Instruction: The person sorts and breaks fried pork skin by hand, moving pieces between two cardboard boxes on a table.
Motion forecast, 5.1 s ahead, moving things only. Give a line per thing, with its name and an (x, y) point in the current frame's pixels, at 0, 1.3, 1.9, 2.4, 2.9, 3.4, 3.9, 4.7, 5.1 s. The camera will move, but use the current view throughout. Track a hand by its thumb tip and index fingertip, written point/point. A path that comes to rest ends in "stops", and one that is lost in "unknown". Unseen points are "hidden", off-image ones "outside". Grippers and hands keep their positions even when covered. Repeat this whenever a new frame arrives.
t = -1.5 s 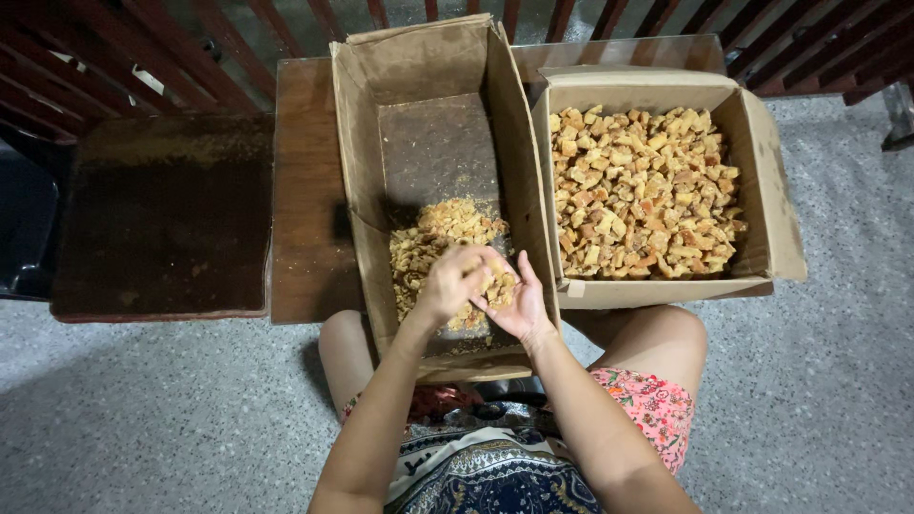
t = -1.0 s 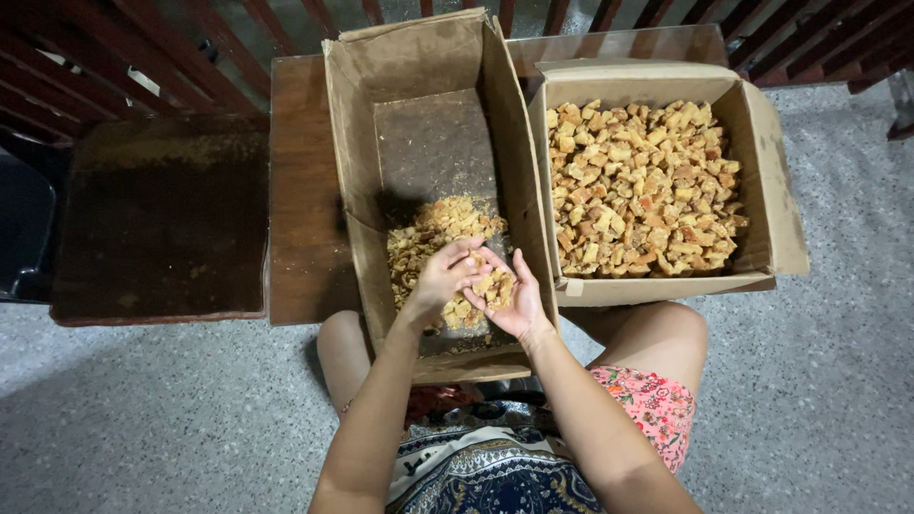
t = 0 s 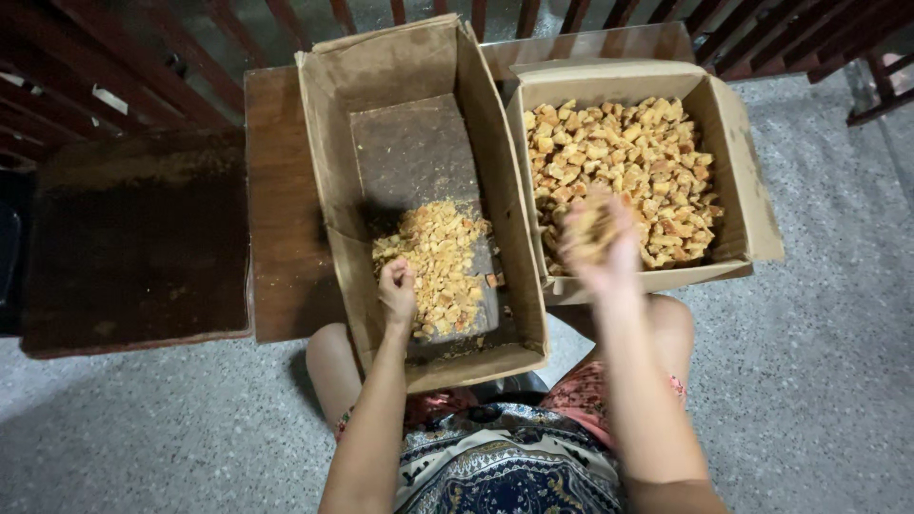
handful of fried pork skin pieces: hidden hidden hidden (470, 262) (477, 270) (485, 294) hidden hidden hidden
left hand: (410, 269)/(403, 262) (415, 252)/(406, 234) (436, 248)/(426, 229) (467, 274)/(467, 255) (440, 264)/(451, 254) (436, 260)/(442, 249) (475, 273)/(475, 259) (427, 244)/(426, 237) (426, 240)/(425, 228)
right hand: (613, 193)/(595, 189) (490, 293)/(487, 285) (491, 283)/(489, 276) (484, 268)/(475, 259) (490, 269)/(476, 253) (492, 283)/(482, 280) (498, 270)/(481, 278) (483, 282)/(478, 292) (496, 279)/(486, 285)

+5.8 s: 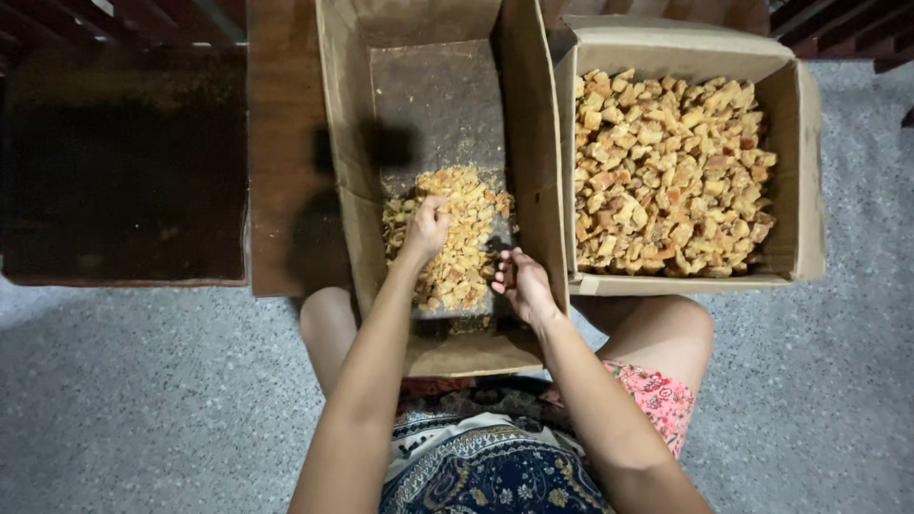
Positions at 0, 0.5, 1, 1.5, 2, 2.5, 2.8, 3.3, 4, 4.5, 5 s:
handful of fried pork skin pieces: hidden (510, 268) (509, 270) (510, 274) (507, 270) (501, 268) (498, 267) (491, 266) hidden hidden (506, 267)
left hand: (443, 211)/(443, 199) (479, 248)/(481, 241) (463, 272)/(465, 262) (464, 257)/(469, 245) (454, 237)/(453, 223) (495, 272)/(500, 266) (490, 276)/(496, 266) (478, 255)/(493, 229) (475, 226)/(491, 210) (506, 259)/(501, 248) (455, 236)/(456, 214)
right hand: (516, 250)/(503, 256) (524, 239)/(515, 256) (524, 239)/(511, 250) (523, 242)/(510, 252) (522, 242)/(508, 250) (478, 327)/(485, 324) (481, 312)/(485, 311) (530, 239)/(493, 237) (467, 333)/(458, 321) (461, 341)/(462, 325) (505, 248)/(484, 238)

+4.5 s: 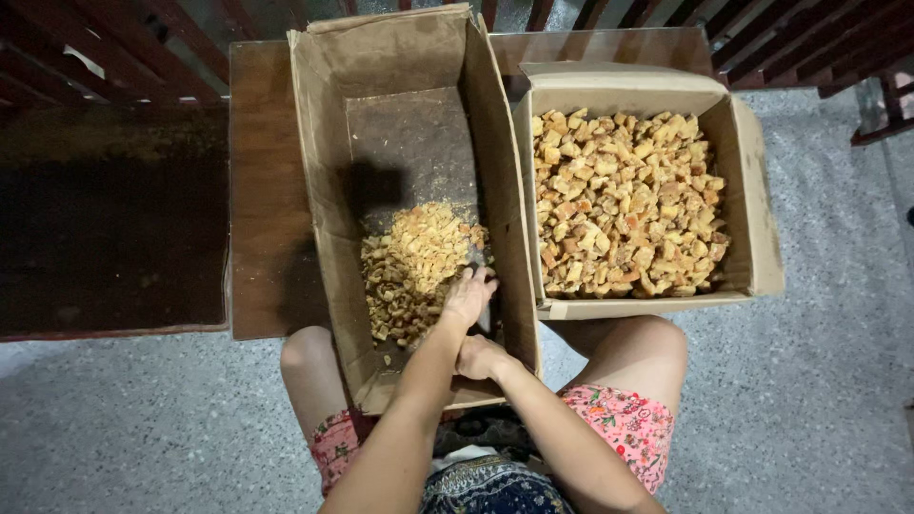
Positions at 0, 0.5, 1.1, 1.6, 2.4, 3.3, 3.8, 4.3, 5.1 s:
left hand: (491, 286)/(485, 275) (437, 267)/(437, 245) (468, 294)/(470, 279) (458, 283)/(468, 261) (426, 348)/(430, 341) (454, 286)/(462, 261) (453, 298)/(456, 294) (385, 244)/(378, 227) (423, 255)/(421, 232)
right hand: (450, 370)/(450, 353) (485, 276)/(464, 268) (507, 267)/(468, 262) (508, 262)/(470, 261) (498, 264)/(484, 275) (500, 266)/(467, 252) (506, 265)/(480, 255) (517, 261)/(477, 260) (522, 263)/(483, 260)

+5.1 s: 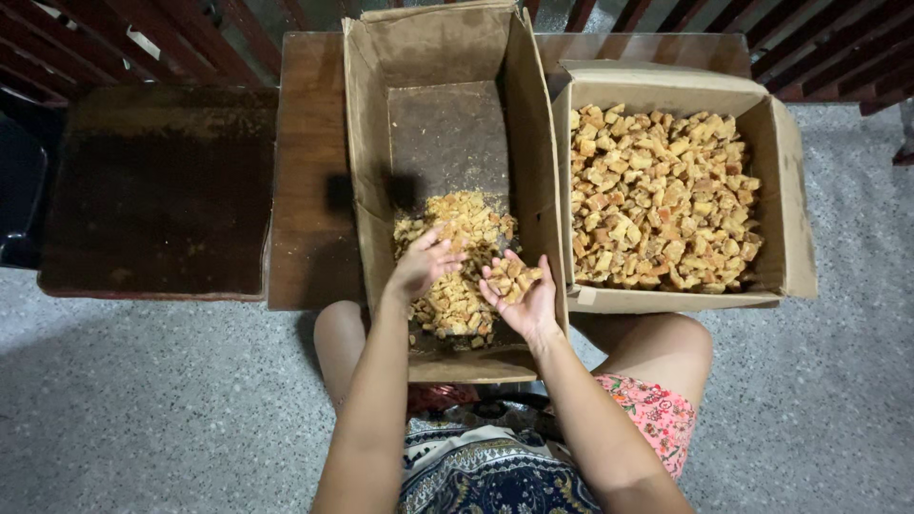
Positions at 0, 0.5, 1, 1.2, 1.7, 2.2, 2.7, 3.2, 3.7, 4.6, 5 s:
handful of fried pork skin pieces: (513, 280) (510, 280) (511, 283) (506, 282) (545, 257) hidden hidden hidden hidden hidden hidden
left hand: (450, 241)/(449, 221) (485, 273)/(496, 258) (492, 277)/(513, 252) (437, 250)/(444, 238) (434, 264)/(438, 255) (421, 257)/(427, 250) (419, 227)/(427, 226) (440, 254)/(446, 254) (437, 249)/(437, 223) (476, 262)/(482, 252) (473, 270)/(478, 267)
right hand: (545, 256)/(507, 251) (544, 255)/(498, 244) (542, 252)/(491, 253) (538, 253)/(499, 250) (581, 225)/(550, 232) (737, 161)/(703, 140) (501, 323)/(493, 295) (491, 309)/(494, 294) (500, 301)/(502, 284) (521, 265)/(508, 261) (494, 267)/(487, 265)

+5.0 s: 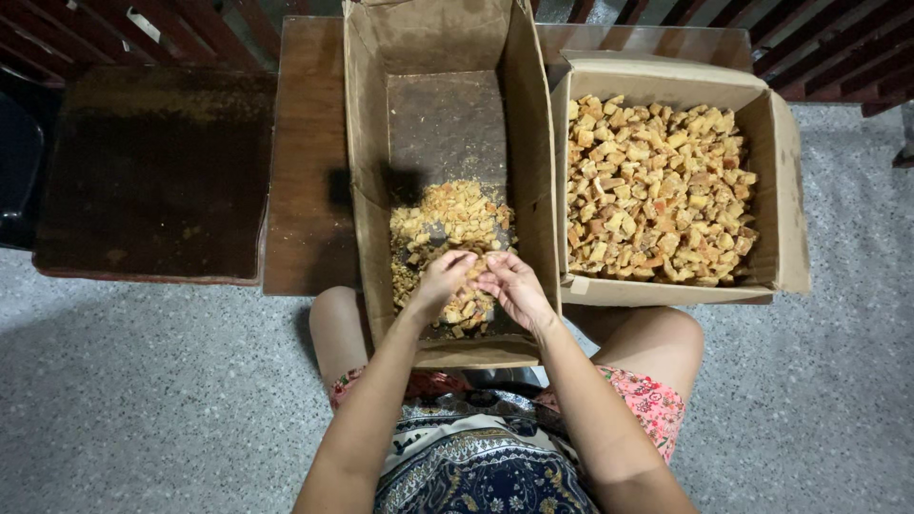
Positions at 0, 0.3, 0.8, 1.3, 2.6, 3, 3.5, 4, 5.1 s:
handful of fried pork skin pieces: (481, 264) (486, 262) (496, 256) (501, 259) (504, 298) (497, 285) (503, 299) (500, 290) (499, 269)
left hand: (472, 261)/(477, 259) (475, 266)/(481, 262) (458, 252)/(477, 253) (447, 245)/(467, 242) (479, 258)/(481, 251) (480, 255)/(483, 257) (477, 215)/(487, 210) (477, 204)/(473, 220) (466, 251)/(484, 239)
right hand: (493, 259)/(486, 257) (498, 258)/(494, 252) (514, 249)/(490, 247) (518, 248)/(496, 250) (507, 283)/(502, 277) (509, 273)/(501, 269) (520, 267)/(501, 278) (514, 263)/(499, 273) (524, 250)/(497, 241)

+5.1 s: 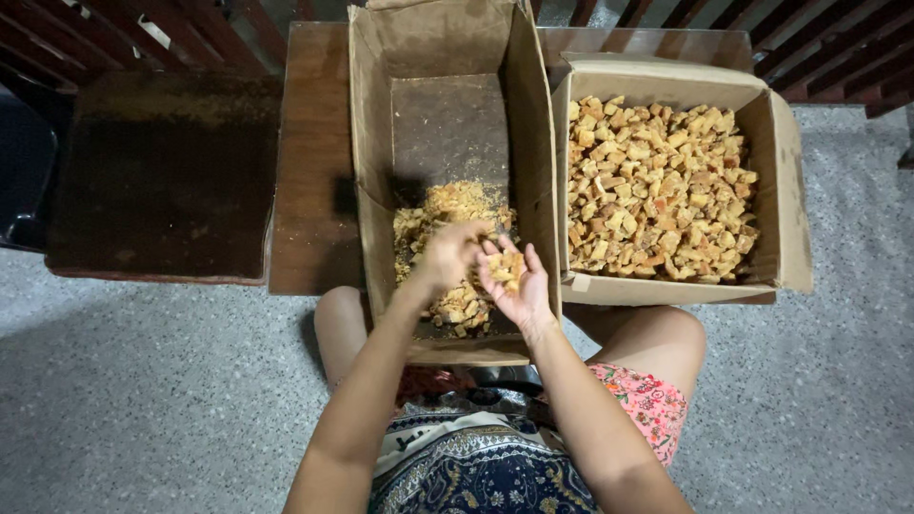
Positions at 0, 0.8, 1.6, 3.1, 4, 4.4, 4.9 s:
handful of fried pork skin pieces: (504, 268) (514, 273) (502, 296) (507, 260) (519, 266) (516, 272) (514, 264)
left hand: (471, 250)/(489, 238) (447, 257)/(449, 256) (477, 246)/(480, 236) (487, 208)/(489, 201) (461, 262)/(458, 269) (450, 316)/(441, 309) (453, 249)/(443, 241)
right hand: (529, 249)/(502, 241) (537, 247)/(517, 247) (519, 269)/(504, 274) (534, 241)/(506, 231) (536, 243)/(517, 241) (534, 250)/(516, 248) (540, 243)/(511, 228)

